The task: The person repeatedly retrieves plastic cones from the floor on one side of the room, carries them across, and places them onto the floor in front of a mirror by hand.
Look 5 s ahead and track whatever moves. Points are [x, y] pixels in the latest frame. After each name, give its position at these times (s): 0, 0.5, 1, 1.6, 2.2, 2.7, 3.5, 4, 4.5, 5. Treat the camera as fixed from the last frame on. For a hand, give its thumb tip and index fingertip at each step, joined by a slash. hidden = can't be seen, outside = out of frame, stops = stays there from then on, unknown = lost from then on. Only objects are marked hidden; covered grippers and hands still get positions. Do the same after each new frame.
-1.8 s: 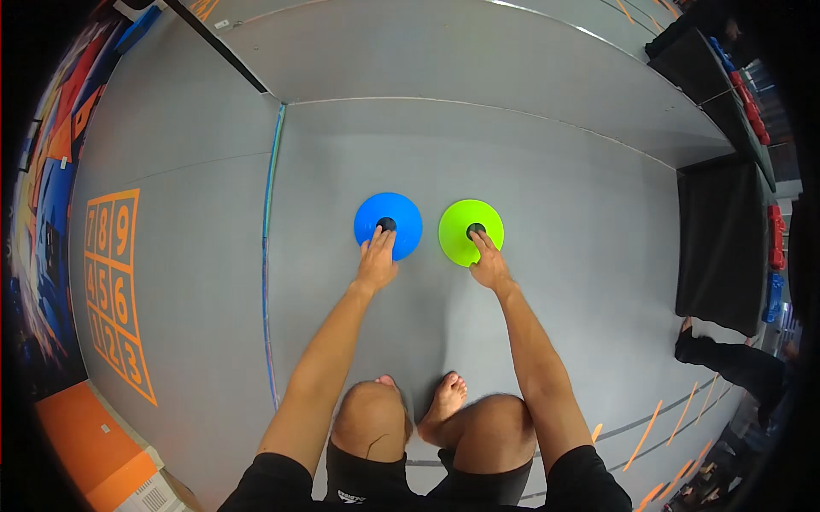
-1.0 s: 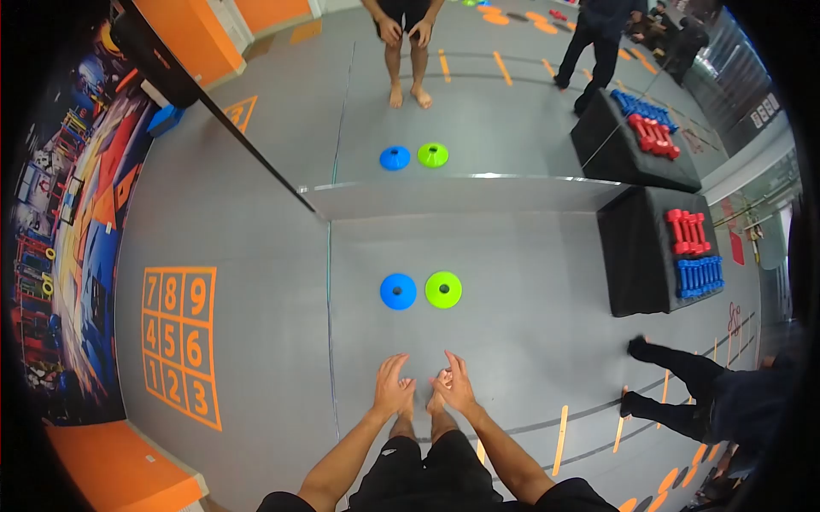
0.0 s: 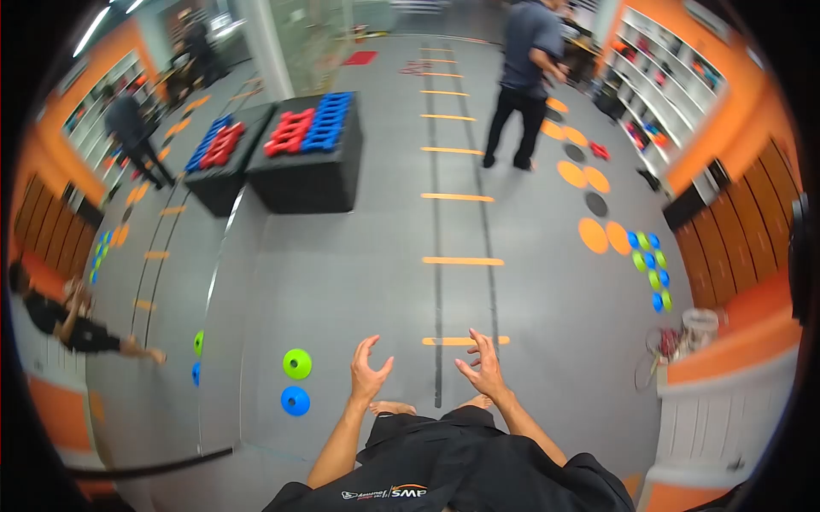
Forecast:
left hand: [390, 359]/[377, 336] [570, 342]/[572, 322] [645, 357]/[652, 342] [694, 353]/[699, 343] [705, 309]/[707, 299] [697, 251]/[697, 241] [695, 216]/[695, 210] [692, 208]/[692, 205] [682, 188]/[683, 185] [668, 205]/[669, 201]
right hand: [457, 362]/[473, 329] [616, 375]/[634, 360] [663, 391]/[677, 388] [692, 394]/[698, 396] [712, 346]/[717, 342] [710, 287]/[715, 284] [708, 252]/[707, 252] [704, 238]/[703, 242] [693, 214]/[695, 215] [668, 230]/[673, 234]

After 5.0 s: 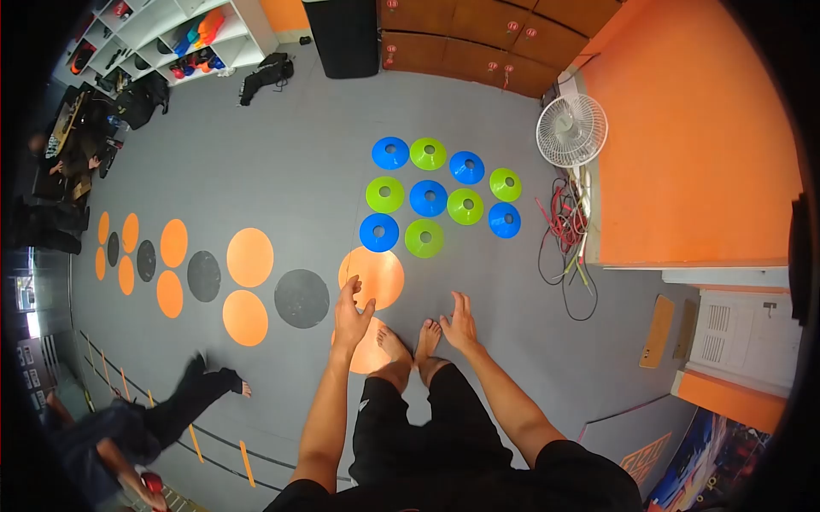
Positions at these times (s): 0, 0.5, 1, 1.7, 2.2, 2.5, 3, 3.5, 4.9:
blue disc cone: [379, 232] [379, 232] [381, 245] [414, 267] [492, 317] [545, 390] [582, 472] outside outside
green disc cone: [424, 238] [424, 238] [424, 247] [479, 265] [551, 365] [566, 445] outside outside outside
left hand: [373, 303]/[359, 278] [391, 261]/[383, 239] [386, 262]/[384, 243] [435, 289]/[416, 265] [499, 355]/[496, 323] [536, 423]/[547, 396] [562, 488]/[581, 476] outside outside
right hand: [442, 318]/[453, 292] [426, 272]/[432, 250] [420, 265]/[423, 249] [471, 283]/[484, 271] [538, 390]/[551, 384] [547, 465]/[558, 461] outside outside outside

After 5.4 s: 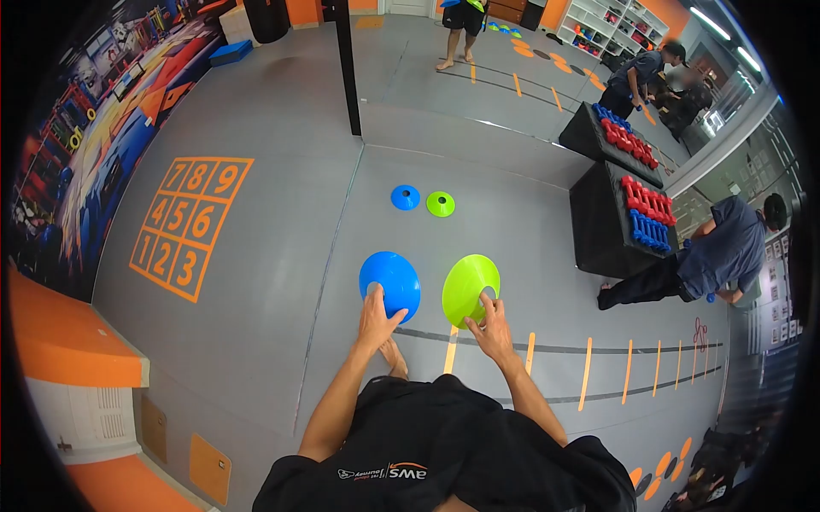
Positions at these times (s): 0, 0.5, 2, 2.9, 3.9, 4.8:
blue disc cone: [389, 285] [389, 202] [410, 192] [406, 192] [406, 192] hidden
green disc cone: [470, 291] [471, 216] [441, 196] [441, 199] [441, 199] hidden
left hand: [405, 312]/[377, 284] [403, 222]/[383, 203] [411, 204]/[411, 190] [415, 184]/[406, 169] [398, 207]/[360, 202] [508, 459]/[505, 487]
right hand: [466, 320]/[480, 294] [466, 238]/[474, 229] [441, 199]/[441, 198] [446, 182]/[448, 174] [427, 159]/[414, 148] [441, 414]/[424, 427]

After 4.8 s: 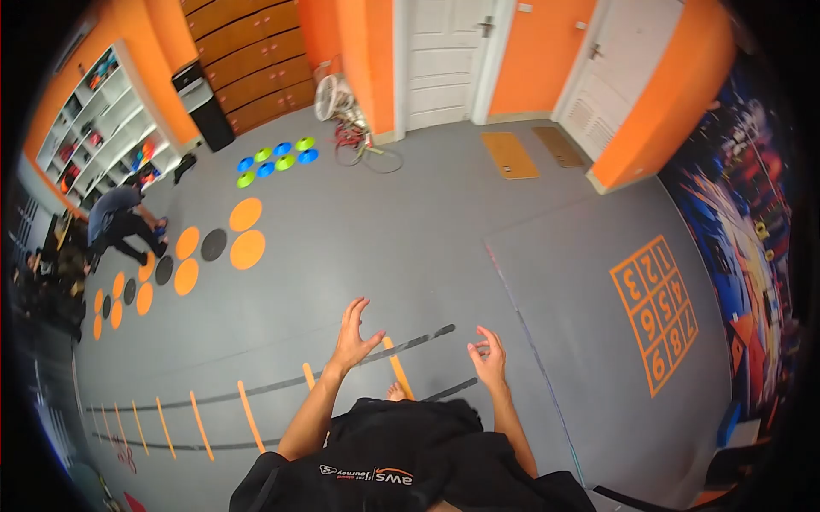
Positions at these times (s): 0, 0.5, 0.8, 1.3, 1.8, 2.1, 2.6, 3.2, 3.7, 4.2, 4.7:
left hand: [382, 334]/[367, 300] [309, 274]/[289, 252] [293, 223]/[276, 207] [278, 177]/[264, 168] [243, 151]/[233, 143] [236, 142]/[227, 136] [234, 118]/[227, 112] [229, 107]/[224, 104] [227, 105]/[224, 102] [250, 145]/[246, 138] [264, 168]/[262, 162]
right hand: [471, 347]/[478, 328] [382, 263]/[382, 244] [354, 204]/[353, 190] [313, 149]/[311, 140] [280, 130]/[279, 123] [274, 126]/[273, 120] [262, 103]/[262, 96] [248, 97]/[250, 88] [236, 97]/[240, 88] [259, 137]/[260, 128] [278, 162]/[278, 154]

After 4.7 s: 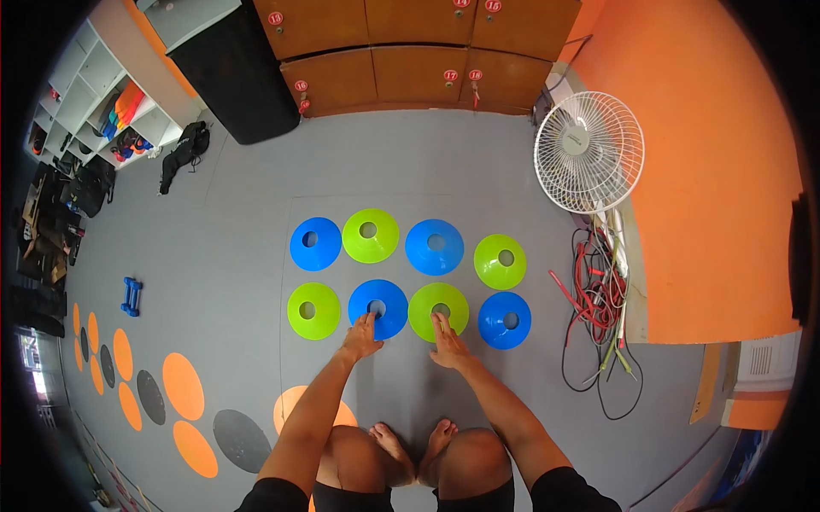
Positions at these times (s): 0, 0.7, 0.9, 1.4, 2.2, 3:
blue disc cone: [378, 308] [380, 329] [386, 350] [490, 480] hidden hidden
green disc cone: [438, 312] [447, 320] [477, 342] [645, 489] hidden hidden
left hand: [380, 343]/[373, 308] [384, 370]/[380, 331] [398, 418]/[390, 367] unknown
right hand: [431, 350]/[433, 314] [447, 363]/[450, 322] [473, 410]/[494, 350] unknown

